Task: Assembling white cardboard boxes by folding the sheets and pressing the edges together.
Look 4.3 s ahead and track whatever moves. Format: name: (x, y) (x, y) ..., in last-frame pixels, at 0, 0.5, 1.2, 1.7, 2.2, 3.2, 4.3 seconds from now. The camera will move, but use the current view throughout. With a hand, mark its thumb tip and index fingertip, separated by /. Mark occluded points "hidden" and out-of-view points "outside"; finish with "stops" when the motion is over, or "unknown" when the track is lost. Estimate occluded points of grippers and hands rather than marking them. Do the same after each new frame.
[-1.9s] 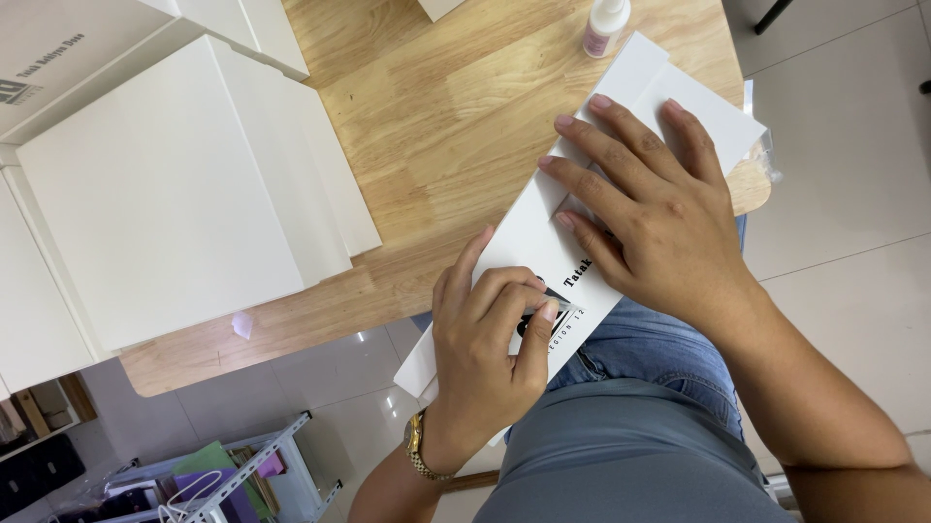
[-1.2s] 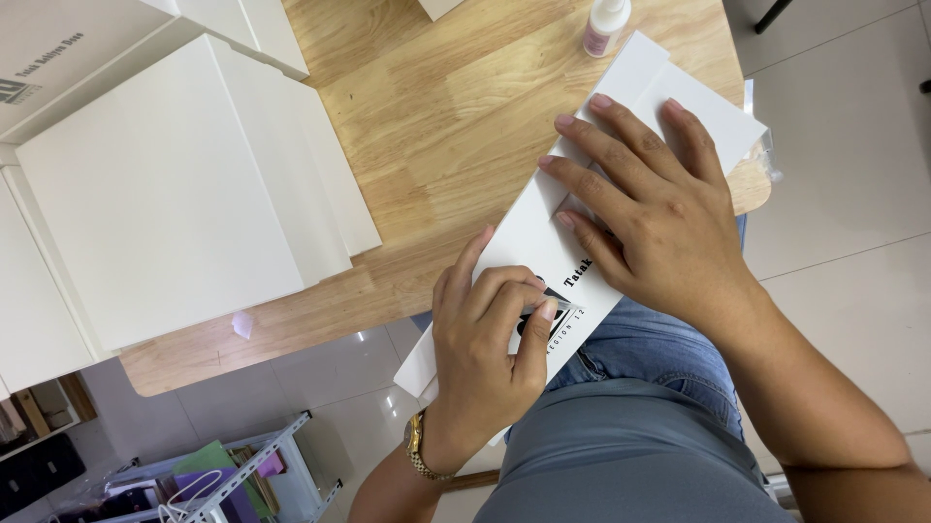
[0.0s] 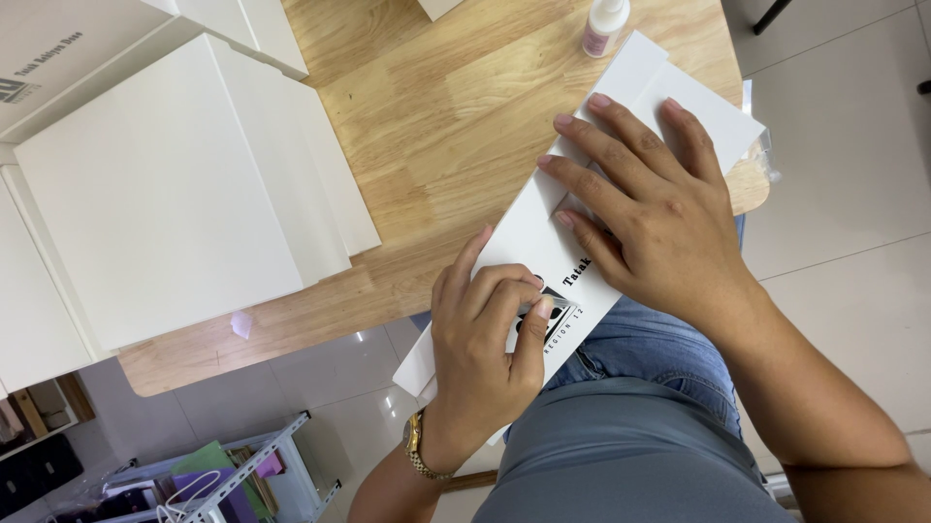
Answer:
clear transfer film: (557, 298) (556, 296) (555, 295) (553, 294) (553, 289) (545, 283) (535, 281)
left hand: (541, 298)/(541, 298) (538, 297)/(539, 299) (536, 296)/(537, 302) (535, 297)/(535, 303) (525, 290)/(529, 298) (515, 288)/(522, 289) (502, 286)/(510, 284)

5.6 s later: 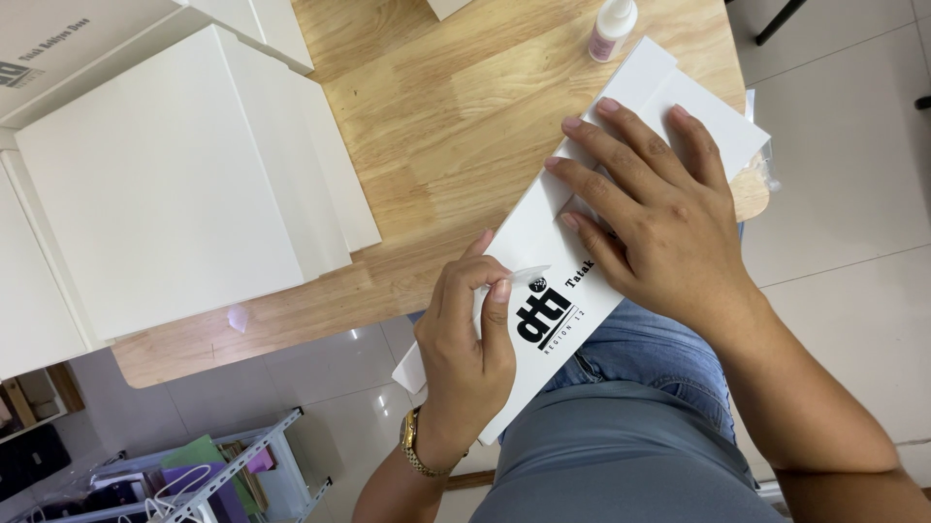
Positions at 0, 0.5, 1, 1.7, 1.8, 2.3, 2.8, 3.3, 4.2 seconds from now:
white cardboard box with logo: (582, 243) (582, 243) (582, 245) (582, 244) (582, 245) (567, 268) (579, 258) (567, 260) (544, 263)
clear transfer film: (528, 273) (526, 274) (524, 272) (511, 275) (513, 276) (602, 426) (836, 150) (787, 154) hidden
left hand: (494, 284)/(505, 283) (491, 284)/(502, 283) (488, 284)/(502, 280) (476, 284)/(494, 274) (475, 285)/(493, 277) (589, 461)/(591, 472) (567, 396)/(563, 383) (468, 384)/(450, 341) (574, 380)/(461, 288)
right hand: (567, 206)/(557, 159) (567, 206)/(557, 159) (570, 206)/(557, 159) (570, 208)/(560, 158) (570, 206)/(560, 156) (663, 414)/(594, 431) (853, 143)/(860, 145) (760, 165)/(813, 154) (563, 417)/(549, 333)

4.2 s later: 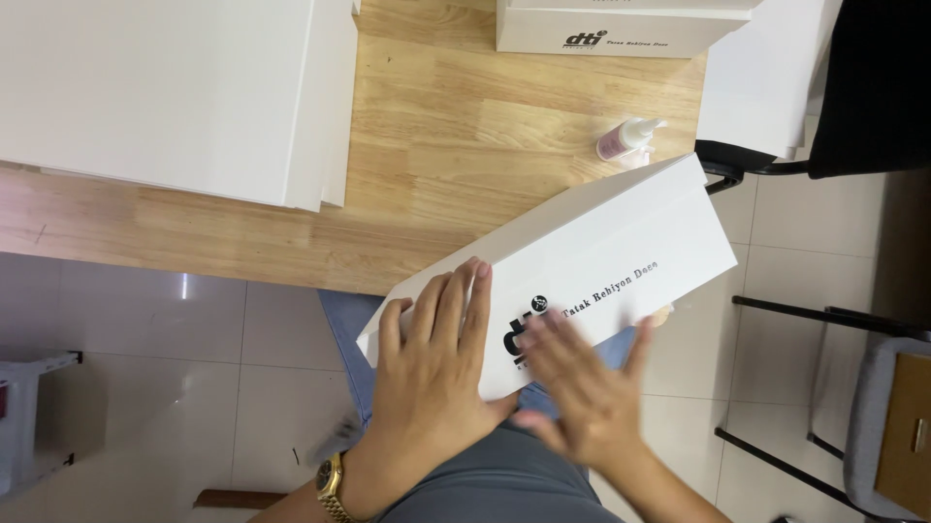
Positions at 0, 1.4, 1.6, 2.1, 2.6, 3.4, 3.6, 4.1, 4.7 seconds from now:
white cardboard box with logo: (553, 276) (694, 272) outside outside outside outside outside outside outside
white cardboard box with logo: (626, 4) (626, 4) (626, 4) (626, 4) (626, 4) outside outside outside (653, 5)
white cardboard box with logo: (611, 32) (611, 32) (611, 32) (611, 32) (611, 32) outside (618, 2) outside (608, 55)
left hand: (516, 394)/(480, 265) (550, 445)/(554, 317) outside outside outside outside outside outside (186, 281)/(34, 286)
right hand: (513, 419)/(522, 341) outside outside outside outside outside (690, 16)/outside (713, 10)/outside (618, 144)/(638, 105)

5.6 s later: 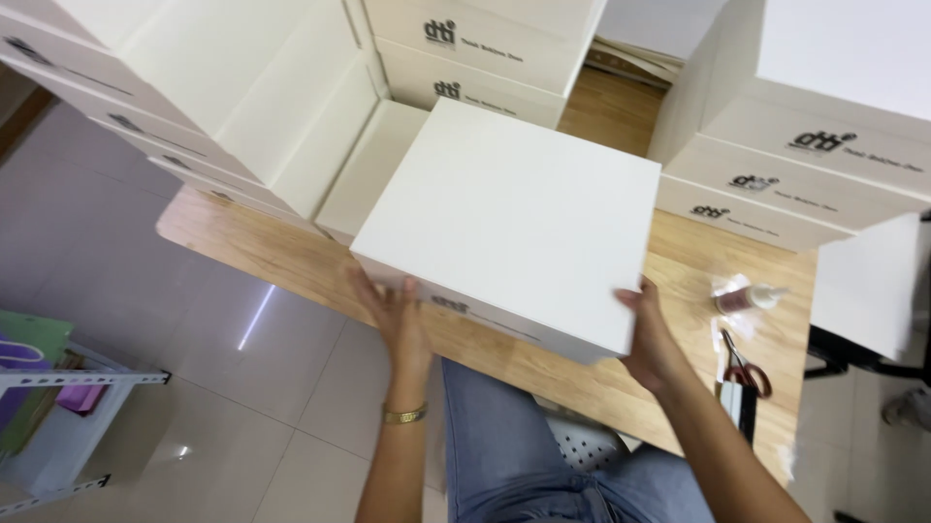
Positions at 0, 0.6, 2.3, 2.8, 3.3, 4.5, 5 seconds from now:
white cardboard box with logo: (506, 232) (642, 419) (631, 358) (631, 358) (631, 358) (634, 365) (632, 367)
left hand: (412, 276)/(342, 269) (525, 459)/(496, 356) unknown
right hand: (622, 290)/(615, 276) (857, 437)/(781, 444) unknown

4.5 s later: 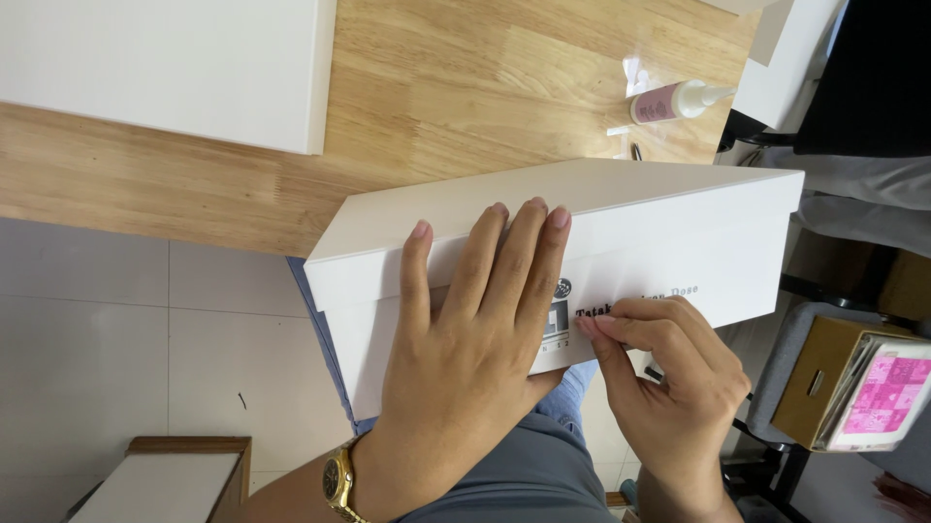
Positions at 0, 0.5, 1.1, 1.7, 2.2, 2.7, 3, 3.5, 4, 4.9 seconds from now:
left hand: (554, 350)/(560, 213) (556, 351)/(558, 216) (557, 348)/(560, 220) (569, 359)/(553, 229) (576, 342)/(552, 228) (579, 333)/(549, 228) (565, 363)/(550, 227) (570, 339)/(550, 224) (574, 360)/(550, 226) (574, 327)/(548, 225)
right hand: (584, 314)/(601, 329) (588, 315)/(604, 333) (586, 317)/(591, 324) (587, 330)/(593, 337) (600, 321)/(589, 328) (612, 318)/(602, 326) (594, 323)/(601, 331) (596, 317)/(597, 331) (587, 321)/(590, 327) (605, 316)/(597, 324)

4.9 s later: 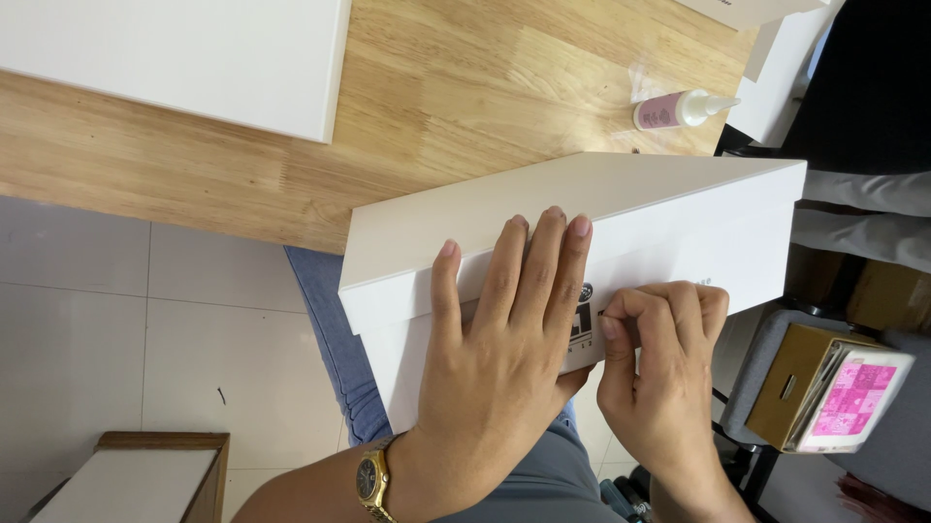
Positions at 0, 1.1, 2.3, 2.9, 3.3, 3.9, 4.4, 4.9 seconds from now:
left hand: (594, 320)/(579, 217) (595, 322)/(580, 216) (593, 322)/(579, 216) (598, 328)/(578, 216) (600, 330)/(578, 216) (580, 354)/(580, 217) (584, 355)/(578, 219) (597, 341)/(579, 217)
right hand: (622, 310)/(613, 318) (635, 310)/(624, 316) (612, 307)/(615, 313) (628, 309)/(620, 320) (631, 309)/(625, 319) (641, 305)/(636, 309) (652, 302)/(648, 304) (660, 304)/(659, 308)

